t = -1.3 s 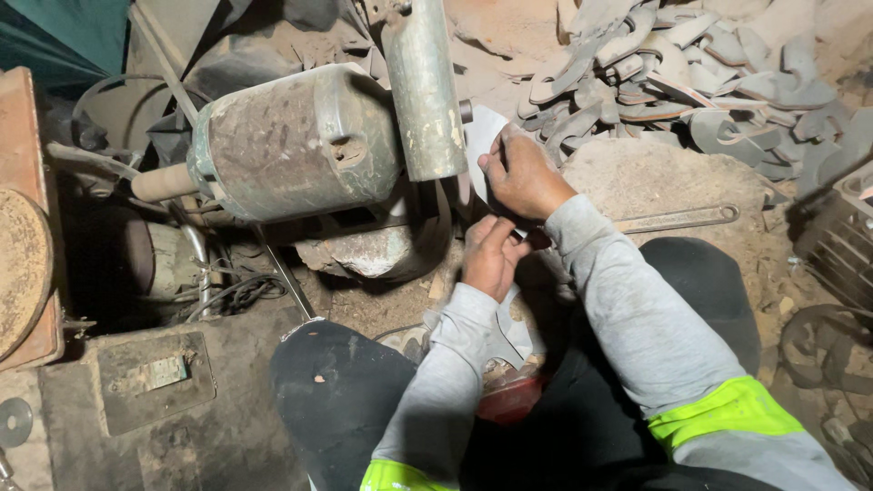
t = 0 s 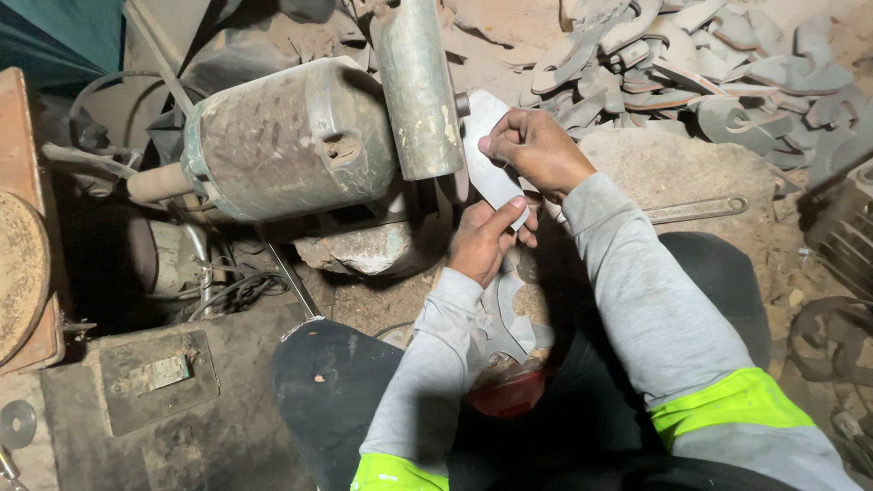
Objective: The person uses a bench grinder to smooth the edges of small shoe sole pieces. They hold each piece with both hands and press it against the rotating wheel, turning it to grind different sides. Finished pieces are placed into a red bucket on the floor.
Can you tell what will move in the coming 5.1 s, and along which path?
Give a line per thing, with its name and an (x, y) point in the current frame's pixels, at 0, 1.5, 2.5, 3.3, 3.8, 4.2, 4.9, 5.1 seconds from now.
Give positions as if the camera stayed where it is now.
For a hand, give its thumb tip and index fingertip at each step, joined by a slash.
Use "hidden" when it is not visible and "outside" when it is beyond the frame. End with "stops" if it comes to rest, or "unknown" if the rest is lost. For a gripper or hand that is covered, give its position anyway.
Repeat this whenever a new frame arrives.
curved grey shoe sole piece: (488, 166) (484, 231) (538, 215) (476, 158) (474, 162) (473, 166) (499, 217) (476, 185)
left hand: (517, 200)/(530, 208) (474, 280)/(474, 288) (523, 262)/(513, 225) (489, 211)/(488, 195) (485, 211)/(484, 191) (486, 216)/(484, 196) (495, 258)/(474, 219) (497, 243)/(485, 203)
right hand: (482, 145)/(491, 147) (538, 231)/(537, 226) (539, 190)/(533, 185) (485, 185)/(486, 159) (481, 185)/(483, 157) (480, 192)/(483, 164) (517, 241)/(493, 203) (486, 210)/(489, 182)

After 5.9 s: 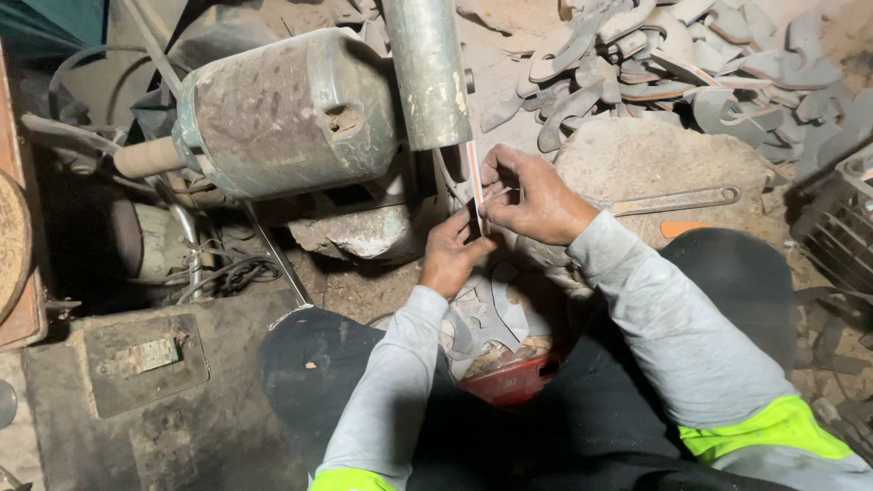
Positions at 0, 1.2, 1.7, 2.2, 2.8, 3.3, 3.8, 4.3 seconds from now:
curved grey shoe sole piece: (475, 180) (502, 189) (498, 188) (494, 171) (479, 139) (476, 159) (481, 145) (475, 169)
left hand: (496, 247)/(489, 199) (492, 237)/(466, 196) (508, 227)/(515, 213) (494, 225)/(466, 186) (490, 200)/(484, 174) (487, 200)/(487, 182) (490, 205)/(484, 174) (488, 208)/(490, 185)
right hand: (485, 209)/(490, 186) (515, 189)/(502, 148) (533, 167)/(542, 156) (504, 183)/(495, 146) (488, 173)/(488, 139) (482, 171)/(483, 133) (488, 176)/(489, 143) (483, 177)/(482, 146)

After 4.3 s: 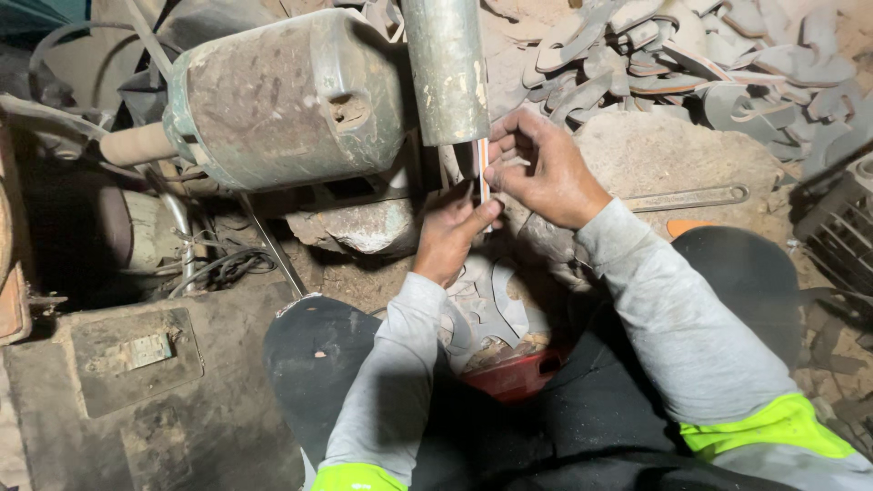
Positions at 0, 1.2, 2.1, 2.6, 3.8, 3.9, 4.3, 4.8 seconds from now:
curved grey shoe sole piece: (483, 164) (497, 146) (492, 146) (486, 178) (486, 181) (484, 182) (493, 204) (487, 178)
left hand: (495, 204)/(497, 180) (504, 209)/(492, 171) (497, 210)/(492, 177) (498, 232)/(502, 210) (493, 222)/(500, 202) (493, 223)/(501, 207) (507, 252)/(494, 222) (498, 233)/(501, 204)
right hand: (491, 172)/(492, 140) (499, 164)/(503, 140) (496, 164)/(502, 144) (496, 189)/(498, 176) (493, 176)/(502, 166) (489, 178)/(500, 170) (499, 211)/(497, 198) (488, 177)/(499, 172)

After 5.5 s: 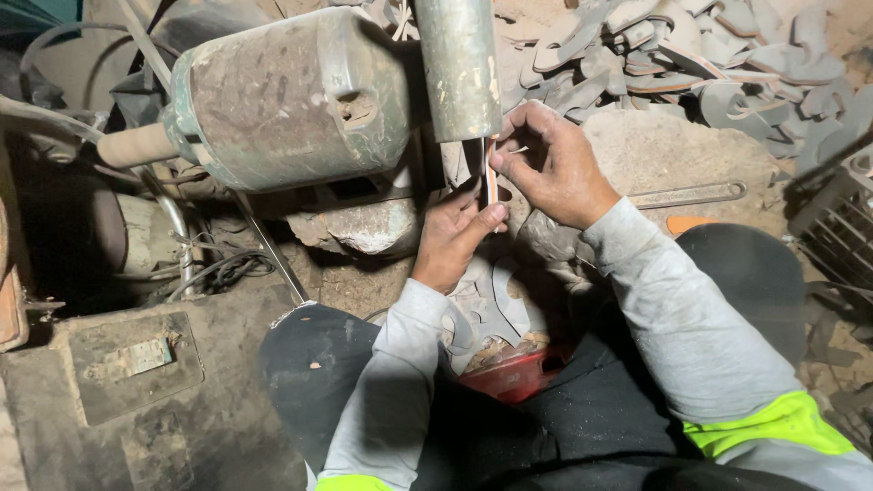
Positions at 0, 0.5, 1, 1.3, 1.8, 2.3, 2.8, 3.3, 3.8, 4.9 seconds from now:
curved grey shoe sole piece: (491, 164) (497, 173) (490, 166) (496, 166) (489, 164) (502, 168) (492, 163) (489, 220) (483, 217) (392, 249)
left hand: (498, 209)/(501, 179) (503, 223)/(489, 184) (498, 209)/(497, 177) (501, 219)/(494, 192) (497, 211)/(500, 184) (505, 223)/(487, 183) (500, 209)/(498, 179) (510, 264)/(491, 237) (492, 256)/(458, 231) (400, 290)/(370, 252)
right hand: (495, 159)/(503, 137) (499, 185)/(503, 159) (495, 157)/(509, 136) (499, 179)/(501, 158) (498, 161)/(509, 138) (507, 180)/(510, 154) (498, 155)/(510, 136) (495, 227)/(489, 212) (516, 223)/(508, 201) (527, 226)/(525, 218)

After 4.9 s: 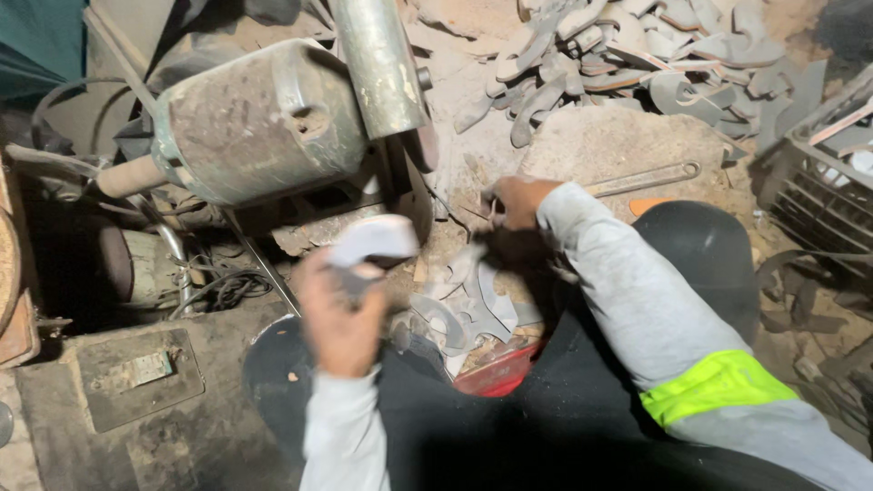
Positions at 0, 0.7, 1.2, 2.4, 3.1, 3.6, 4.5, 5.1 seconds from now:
curved grey shoe sole piece: (492, 293) (484, 268) (468, 225) (483, 148) (494, 180) (462, 154) (455, 136) (451, 130)
left hand: (375, 286)/(341, 252) (297, 451)/(277, 436) (421, 282)/(409, 240) (523, 191)/(539, 206) (513, 229)/(488, 211) (521, 159)/(535, 149) (524, 165)/(527, 151) (479, 188)/(488, 183)
right hand: (495, 221)/(495, 215) (473, 274)/(486, 275) (448, 233)/(468, 228) (450, 122)/(457, 121) (477, 157)/(494, 153) (462, 150)/(478, 150) (460, 135)/(477, 127) (451, 135)/(464, 126)

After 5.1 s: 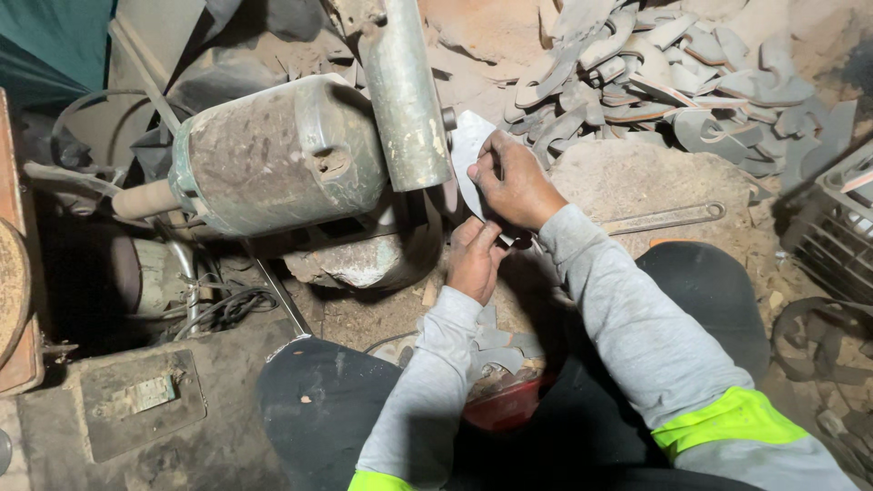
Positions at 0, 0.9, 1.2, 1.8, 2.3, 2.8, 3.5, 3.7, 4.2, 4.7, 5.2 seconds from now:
curved grey shoe sole piece: (471, 164) (488, 199) (511, 199) (501, 214) (518, 215) (488, 202) (483, 190) (485, 203) (495, 221) (485, 196) (481, 187)
left hand: (496, 222)/(506, 217) (578, 242)/(574, 255) (547, 250)/(545, 251) (487, 248)/(482, 242) (499, 238)/(500, 235) (498, 249)/(509, 257) (481, 236)/(498, 244) (485, 252)/(502, 261) (567, 260)/(574, 268) (566, 240)/(562, 257) (562, 235)/(569, 240)
right hand: (470, 169)/(484, 160) (494, 205)/(507, 200) (525, 198)/(515, 151) (515, 219)/(515, 156) (512, 213)/(510, 196) (481, 187)/(478, 178) (471, 168)/(480, 164) (474, 183)/(477, 175) (498, 216)/(504, 211) (483, 188)/(489, 178) (478, 175)/(485, 165)

